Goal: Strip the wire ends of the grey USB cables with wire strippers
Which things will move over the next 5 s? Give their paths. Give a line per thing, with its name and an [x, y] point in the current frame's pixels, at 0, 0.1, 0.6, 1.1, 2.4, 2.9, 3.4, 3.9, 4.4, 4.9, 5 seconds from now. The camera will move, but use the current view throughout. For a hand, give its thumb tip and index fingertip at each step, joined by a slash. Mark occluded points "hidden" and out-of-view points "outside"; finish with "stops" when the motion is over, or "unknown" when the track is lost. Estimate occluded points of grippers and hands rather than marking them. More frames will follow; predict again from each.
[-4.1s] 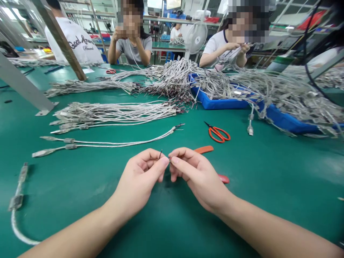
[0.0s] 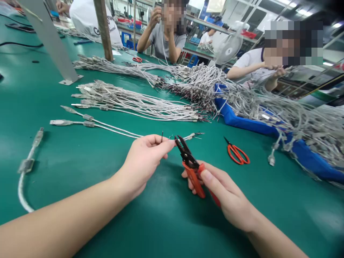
grey USB cable: [21, 196] [23, 195] [24, 196] [23, 196] [22, 196] [21, 198] [2, 198] [14, 184] [24, 198] stops
orange-handled wire stripper: [193, 167] [192, 169] [192, 169] [191, 169] [190, 169] [192, 169] [205, 169] [213, 173] [204, 174] stops
left hand: [176, 139]/[171, 149] [177, 139]/[171, 150] [177, 141]/[169, 153] [175, 140]/[168, 153] [176, 140]/[171, 151] [176, 140]/[171, 150] [180, 139]/[171, 150] [184, 141]/[178, 152] [181, 144]/[170, 155] [181, 142]/[174, 154] [181, 142]/[174, 154]
right hand: [200, 168]/[185, 173] [199, 170]/[184, 173] [196, 171]/[184, 175] [193, 172]/[184, 177] [193, 173]/[182, 168] [190, 173]/[183, 163] [188, 175]/[190, 156] [189, 178]/[189, 173] [193, 179]/[188, 187] [188, 175]/[186, 180] [188, 174]/[186, 180]

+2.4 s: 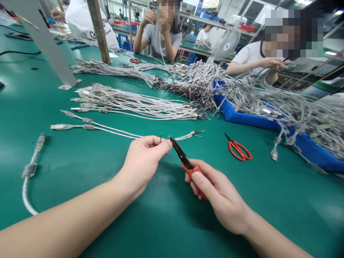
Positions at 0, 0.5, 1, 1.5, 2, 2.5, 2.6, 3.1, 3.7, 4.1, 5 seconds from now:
grey USB cable: [25, 199] [24, 201] [5, 201] [16, 188] [26, 201] [24, 202] [25, 202] [26, 201] [23, 200] [32, 200] [54, 146]
orange-handled wire stripper: [189, 167] [191, 166] [195, 166] [197, 169] [194, 172] [195, 171] [195, 171] [196, 163] [195, 168] [209, 157] [258, 149]
left hand: [174, 139]/[170, 150] [174, 139]/[170, 149] [178, 138]/[170, 149] [182, 140]/[177, 150] [179, 143]/[169, 154] [179, 141]/[173, 153] [179, 141]/[173, 153] [184, 139]/[181, 145] [182, 140]/[182, 147] [188, 147]/[187, 153] [188, 154]/[185, 164]
right hand: [193, 171]/[182, 167] [190, 171]/[184, 162] [189, 173]/[190, 154] [189, 177]/[189, 172] [193, 177]/[189, 185] [188, 173]/[186, 178] [188, 173]/[187, 178] [190, 169]/[190, 164] [189, 172]/[183, 171] [197, 163]/[195, 154] [222, 152]/[225, 150]

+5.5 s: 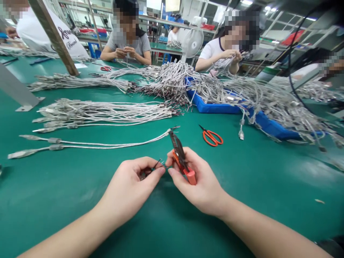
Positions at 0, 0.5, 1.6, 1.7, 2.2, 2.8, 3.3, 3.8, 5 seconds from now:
grey USB cable: [159, 166] [161, 170] outside outside outside outside outside outside outside
orange-handled wire stripper: [182, 161] [168, 165] [186, 146] [183, 148] [186, 151] stops
left hand: [166, 166]/[166, 176] [166, 169]/[170, 172] [163, 162]/[164, 166] [162, 160]/[164, 164] [167, 164]/[161, 168] [169, 168]/[164, 176] [168, 169]/[162, 176] [169, 166]/[166, 173] [165, 162]/[160, 172]
right hand: [170, 169]/[168, 160] [167, 175]/[163, 158] [171, 156]/[173, 148] [170, 158]/[171, 149] [169, 164]/[169, 154] [169, 163]/[169, 153] [167, 164]/[168, 153] [168, 162]/[169, 152] [167, 159]/[168, 152]

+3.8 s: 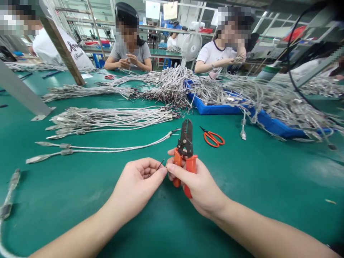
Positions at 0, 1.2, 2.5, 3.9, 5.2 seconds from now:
grey USB cable: [2, 244] [6, 242] outside stops
orange-handled wire stripper: [185, 153] [184, 153] [169, 166] stops
left hand: [170, 166]/[167, 173] [166, 162]/[162, 172] [152, 149]/[145, 163] stops
right hand: [168, 162]/[170, 154] [168, 160]/[169, 153] [168, 171]/[165, 180] [168, 169]/[166, 183] [165, 171]/[174, 187]

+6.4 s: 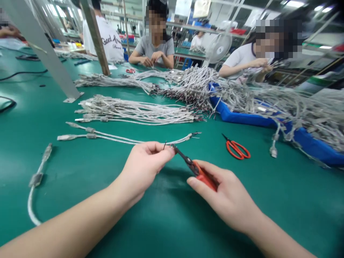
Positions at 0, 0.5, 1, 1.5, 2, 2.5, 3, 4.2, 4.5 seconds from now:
grey USB cable: [30, 211] [15, 206] [10, 209] [16, 214] [50, 154] [187, 169] [49, 161] [55, 156] [50, 162]
orange-handled wire stripper: [196, 170] [199, 170] [203, 167] [196, 172] [220, 158] [213, 164] [244, 146] [208, 159] [216, 150]
left hand: [177, 146]/[167, 161] [182, 147]/[175, 160] [182, 145]/[181, 153] [182, 145]/[182, 155] [191, 166]/[191, 173] [196, 176]/[196, 186] [187, 168]/[185, 177] [188, 170]/[185, 179] [188, 164]/[186, 169]
right hand: [187, 177]/[188, 175] [193, 181]/[194, 159] [196, 175]/[191, 166] [200, 171]/[184, 173] [201, 168]/[201, 161] [197, 172]/[198, 164] [216, 154]/[217, 148] [207, 167]/[204, 151] [211, 155]/[208, 147]

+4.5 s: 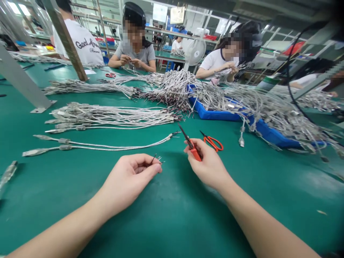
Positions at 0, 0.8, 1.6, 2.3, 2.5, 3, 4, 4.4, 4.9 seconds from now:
grey USB cable: [3, 182] outside outside [19, 224] [21, 214] [12, 208] [9, 235] [10, 233] [15, 240]
orange-handled wire stripper: [192, 148] [177, 172] [201, 160] stops
left hand: [163, 164]/[163, 169] [160, 158]/[160, 159] [171, 167]/[168, 173] [177, 171]/[174, 178] [178, 173]/[173, 178] [170, 165]/[171, 179] [172, 165]/[164, 180] [172, 167]/[165, 184] [175, 169]/[170, 183]
right hand: [188, 152]/[185, 145] [175, 184]/[172, 159] [173, 161]/[167, 166] [175, 162]/[174, 170] [181, 157]/[180, 165] [180, 159]/[177, 165] [171, 166]/[166, 166] [172, 166]/[168, 167] [176, 160]/[177, 169]

